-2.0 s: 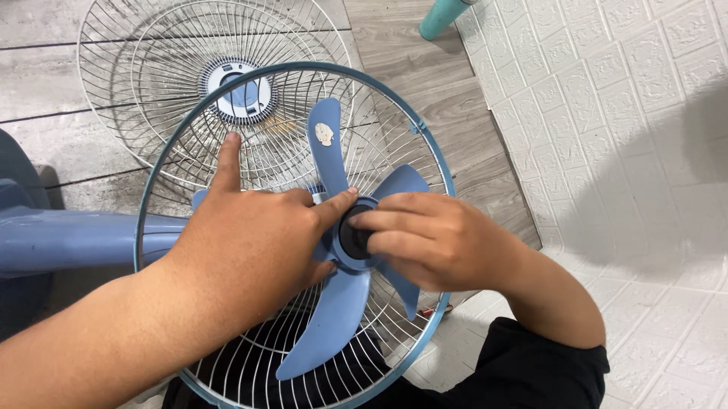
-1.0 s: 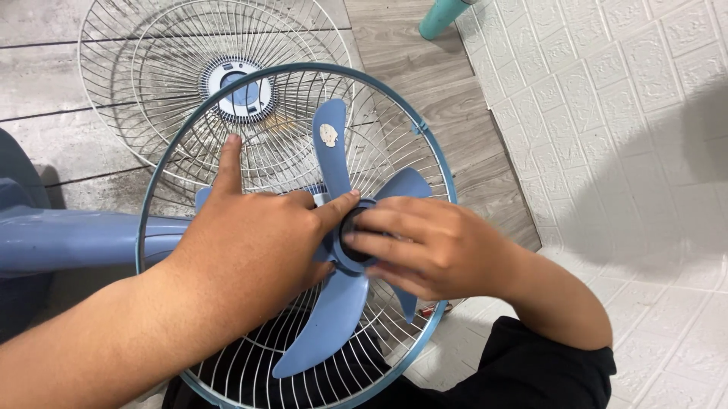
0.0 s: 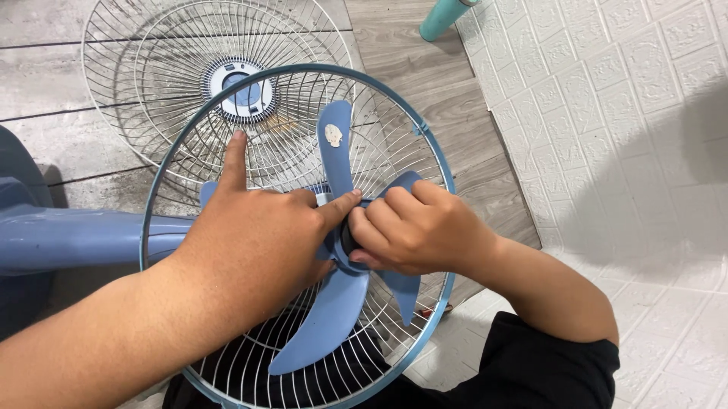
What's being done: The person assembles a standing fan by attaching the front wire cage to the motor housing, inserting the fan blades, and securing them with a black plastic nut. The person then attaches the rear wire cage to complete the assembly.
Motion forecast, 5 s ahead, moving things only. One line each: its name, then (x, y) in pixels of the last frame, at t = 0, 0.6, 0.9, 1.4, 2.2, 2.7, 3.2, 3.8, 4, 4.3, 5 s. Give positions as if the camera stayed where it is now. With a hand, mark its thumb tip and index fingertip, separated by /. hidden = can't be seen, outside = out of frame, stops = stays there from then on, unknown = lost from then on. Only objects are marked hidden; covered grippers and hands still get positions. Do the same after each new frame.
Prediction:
black plastic nut: (361, 234) (363, 231) (362, 228) (360, 230) (367, 230) (366, 230) (367, 232) (376, 231) (393, 231) (392, 226) (388, 231)
right hand: (345, 239)/(368, 207) (366, 240)/(362, 214) (343, 233)/(385, 215) (371, 241)/(360, 220) (356, 268)/(381, 212) (360, 244)/(406, 232) (354, 253)/(400, 222) (373, 239)/(392, 209) (393, 241)/(401, 216) (396, 245)/(402, 212) (398, 251)/(392, 213)

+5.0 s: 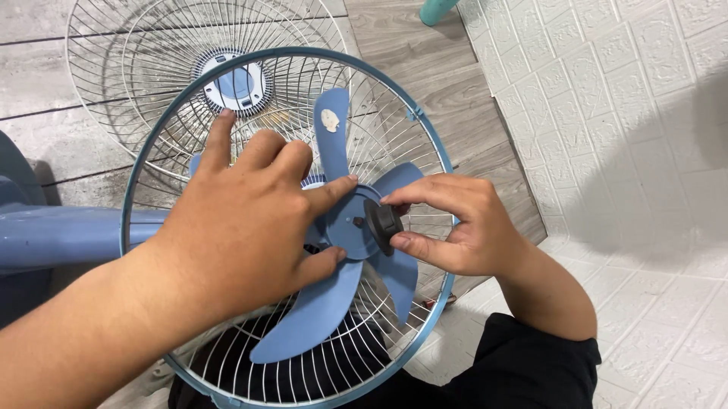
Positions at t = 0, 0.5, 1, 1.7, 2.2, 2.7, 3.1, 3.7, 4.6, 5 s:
black plastic nut: (383, 225) (410, 248) (372, 225) (363, 226) stops
left hand: (339, 250)/(339, 176) (346, 263)/(339, 181) stops
right hand: (394, 246)/(387, 207) (439, 252)/(402, 220) (386, 245)/(381, 214) (378, 244)/(366, 218) (375, 245)/(361, 220) (379, 244)/(362, 220) (378, 243)/(364, 214) (371, 249)/(371, 216) (376, 242)/(368, 215) (377, 242)/(363, 218)

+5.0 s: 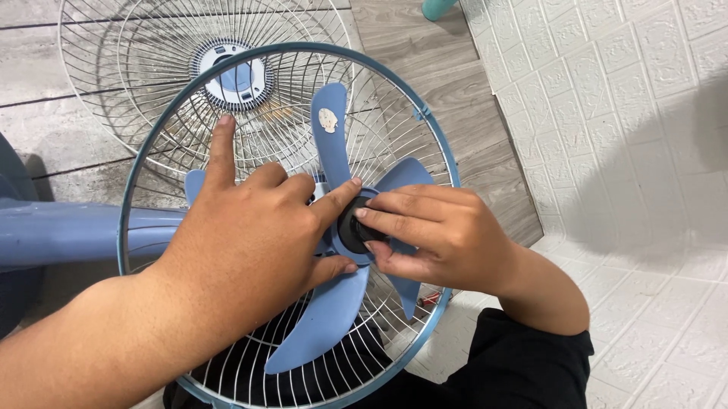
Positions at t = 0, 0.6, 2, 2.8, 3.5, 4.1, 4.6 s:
right hand: (377, 242)/(364, 218) (374, 244)/(366, 218) (373, 246)/(368, 218) (365, 260)/(365, 209) (375, 249)/(364, 224) stops

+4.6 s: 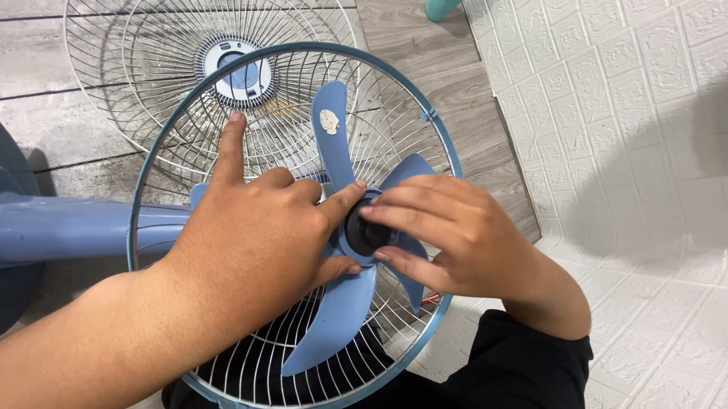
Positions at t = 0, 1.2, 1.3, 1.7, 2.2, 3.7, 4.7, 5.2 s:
right hand: (383, 251)/(369, 217) (393, 259)/(372, 230) (380, 258)/(377, 217) (386, 252)/(369, 221) (385, 248)/(377, 214) (374, 247)/(377, 210) (375, 243)/(373, 207) (389, 247)/(361, 229)

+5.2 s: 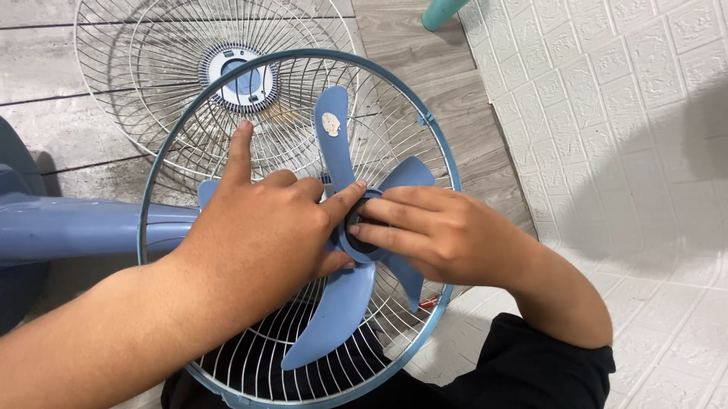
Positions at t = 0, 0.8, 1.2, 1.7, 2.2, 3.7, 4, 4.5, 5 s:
right hand: (387, 245)/(360, 228) (367, 246)/(362, 217) (351, 248)/(384, 204) (350, 214)/(394, 218) (382, 218)/(368, 209) (349, 239)/(396, 215) (383, 236)/(370, 213) (371, 247)/(376, 221) (356, 241)/(370, 215)

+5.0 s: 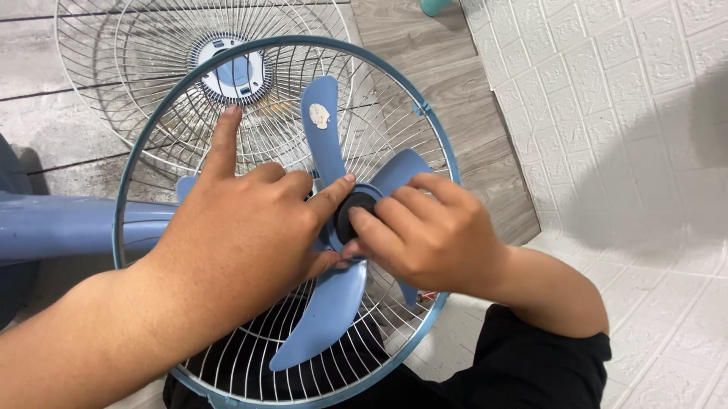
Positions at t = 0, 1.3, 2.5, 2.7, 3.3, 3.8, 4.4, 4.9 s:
black plastic nut: (357, 219) (359, 218) (411, 231) (394, 222) (359, 218) stops
right hand: (347, 234)/(361, 208) (368, 228)/(369, 203) (410, 190)/(416, 237) (391, 198)/(416, 231) (335, 216)/(392, 217) (331, 221)/(390, 216) (374, 234)/(376, 205) (369, 248)/(366, 203)

